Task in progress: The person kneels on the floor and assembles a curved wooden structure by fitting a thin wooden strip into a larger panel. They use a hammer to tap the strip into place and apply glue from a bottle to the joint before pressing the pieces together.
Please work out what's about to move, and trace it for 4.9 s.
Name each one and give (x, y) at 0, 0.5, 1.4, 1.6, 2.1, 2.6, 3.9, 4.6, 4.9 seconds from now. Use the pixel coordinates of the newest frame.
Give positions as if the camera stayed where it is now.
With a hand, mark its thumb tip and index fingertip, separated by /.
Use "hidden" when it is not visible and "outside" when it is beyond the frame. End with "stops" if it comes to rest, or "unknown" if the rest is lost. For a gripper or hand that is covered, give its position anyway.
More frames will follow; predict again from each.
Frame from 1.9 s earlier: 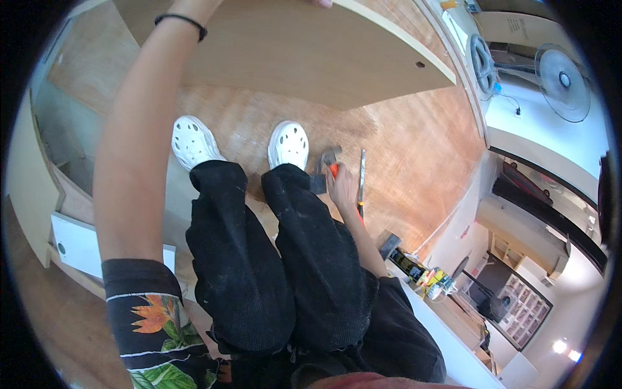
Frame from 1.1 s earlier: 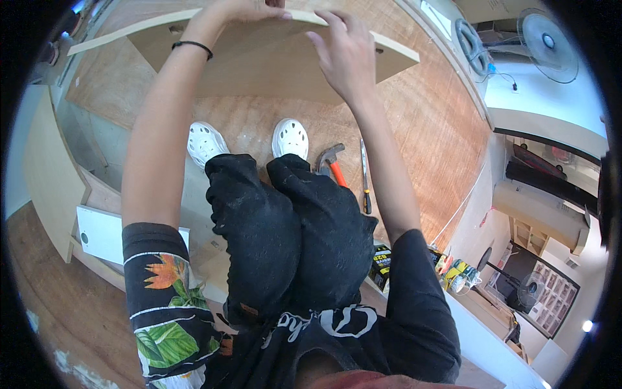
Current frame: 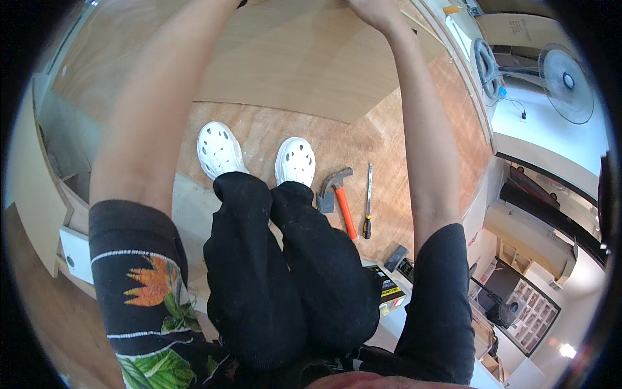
large light wooden panel: (287, 53) (283, 84) (270, 98) (276, 95) (276, 97) (284, 89) (287, 84) (282, 84) (280, 103)
thin wooden edge strip: hidden (307, 52) (276, 49) (293, 56) (299, 58) (311, 33) (403, 210) (387, 218) (403, 219)
left hand: outside (289, 59)/(293, 30) (310, 56)/(314, 40) (313, 49)/(318, 38) (306, 41)/(302, 37) (318, 18)/(311, 5) (284, 68)/(262, 39) (255, 76)/(250, 48) (272, 105)/(269, 84)
right hand: outside (322, 68)/(333, 48) (327, 60)/(330, 41) (331, 56)/(330, 41) (332, 49)/(337, 50) (338, 31)/(336, 30) (405, 211)/(406, 206) (336, 235)/(349, 230) (367, 183)/(371, 170)

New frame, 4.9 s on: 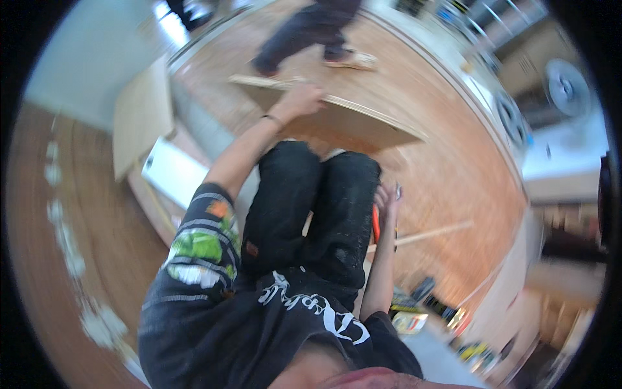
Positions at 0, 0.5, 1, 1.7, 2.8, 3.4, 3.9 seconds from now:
large light wooden panel: (330, 119) (323, 124) (270, 120) (221, 144) (206, 162) (228, 158) (228, 158)
left hand: (323, 107)/(322, 96) (329, 115)/(319, 101) (266, 92)/(257, 90) (202, 127)/(195, 131) (185, 145)/(176, 149) (325, 208)/(333, 194) (324, 199)/(326, 187)
right hand: (391, 189)/(398, 188) (382, 106)/(397, 102) (381, 138)/(389, 133) (376, 232)/(390, 230) (343, 262)/(357, 255) (332, 281)/(347, 277) (385, 214)/(384, 215)

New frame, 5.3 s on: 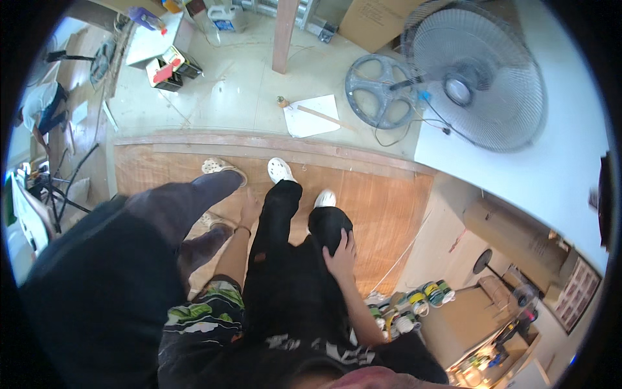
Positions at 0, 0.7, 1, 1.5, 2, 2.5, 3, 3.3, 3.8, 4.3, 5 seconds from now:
clear bottle of yellow glue: (283, 102) (282, 113) (293, 166) (302, 339) (312, 380) (305, 388) outside outside outside (263, 387) outside
left hand: (259, 197)/(252, 191) (289, 116)/(279, 107) (302, 178)/(283, 165) (316, 314)/(292, 321) (318, 359)/(307, 367) (310, 368)/(305, 376) (289, 377)/(288, 385) (283, 384)/outside (281, 385)/(283, 388) (259, 383)/(264, 385) outside
right hand: (326, 249)/(343, 231) (346, 231)/(362, 208) (342, 201)/(345, 195) (308, 345)/(282, 347) outside outside outside outside outside (208, 351)/(208, 349) (204, 304)/(208, 301)

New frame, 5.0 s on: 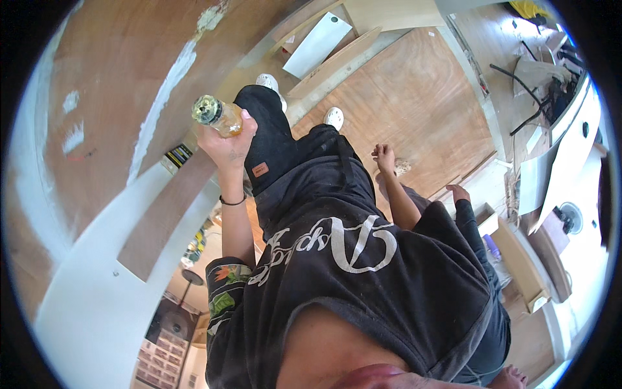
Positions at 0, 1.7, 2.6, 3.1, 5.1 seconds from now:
clear bottle of yellow glue: (221, 117) hidden (302, 76) hidden hidden
right hand: (378, 144)/(375, 147) (406, 74)/(402, 62) (309, 91)/(320, 87) (409, 46)/(424, 52) (401, 13)/(419, 15)

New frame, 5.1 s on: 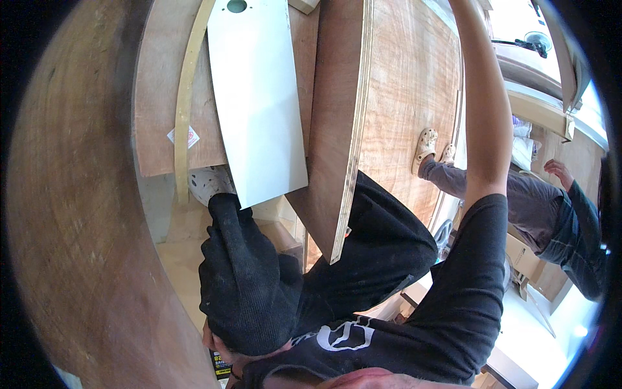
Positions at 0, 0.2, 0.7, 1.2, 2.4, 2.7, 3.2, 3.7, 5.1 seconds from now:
large light wooden panel: (335, 122) (335, 122) (335, 122) (335, 122) (335, 122) (335, 122) (335, 122) (335, 122) (330, 106)
left hand: (252, 340)/(199, 315) (253, 340)/(200, 313) (254, 344)/(207, 312) (254, 344)/(213, 307) (264, 350)/(225, 310) (263, 352)/(223, 312) (268, 351)/(226, 309) (263, 348)/(221, 313) outside

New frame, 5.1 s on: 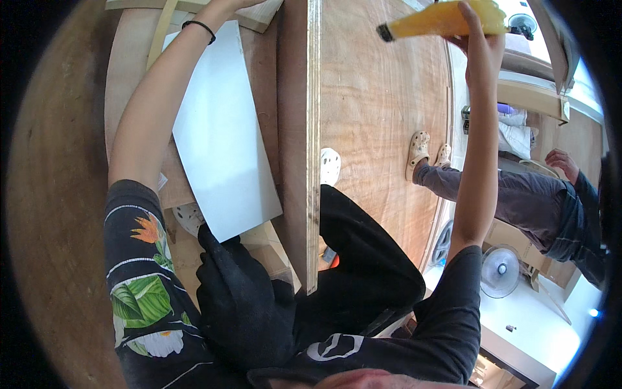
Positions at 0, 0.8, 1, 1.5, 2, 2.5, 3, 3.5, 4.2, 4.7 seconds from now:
large light wooden panel: (301, 126) (298, 133) (299, 136) (299, 138) (298, 132) (316, 126) (290, 133) (308, 140) (313, 174) (300, 212)
clear bottle of yellow glue: (447, 20) (446, 69) (445, 76) (436, 79) (434, 88) (376, 90) (363, 133) (352, 135) (386, 110) (399, 56)
left hand: outside (286, 4)/outside (283, 25)/(316, 15) outside outside outside outside outside (306, 202)/(307, 136) (266, 222)/(284, 194)
right hand: (463, 5)/(465, 4) (462, 56)/(462, 54) (461, 62)/(461, 60) (451, 67)/(451, 65) (446, 75)/(447, 74) (403, 84)/(379, 78) (372, 112)/(355, 109) (363, 111)/(339, 110) (418, 106)/(390, 97) (427, 33)/(424, 27)

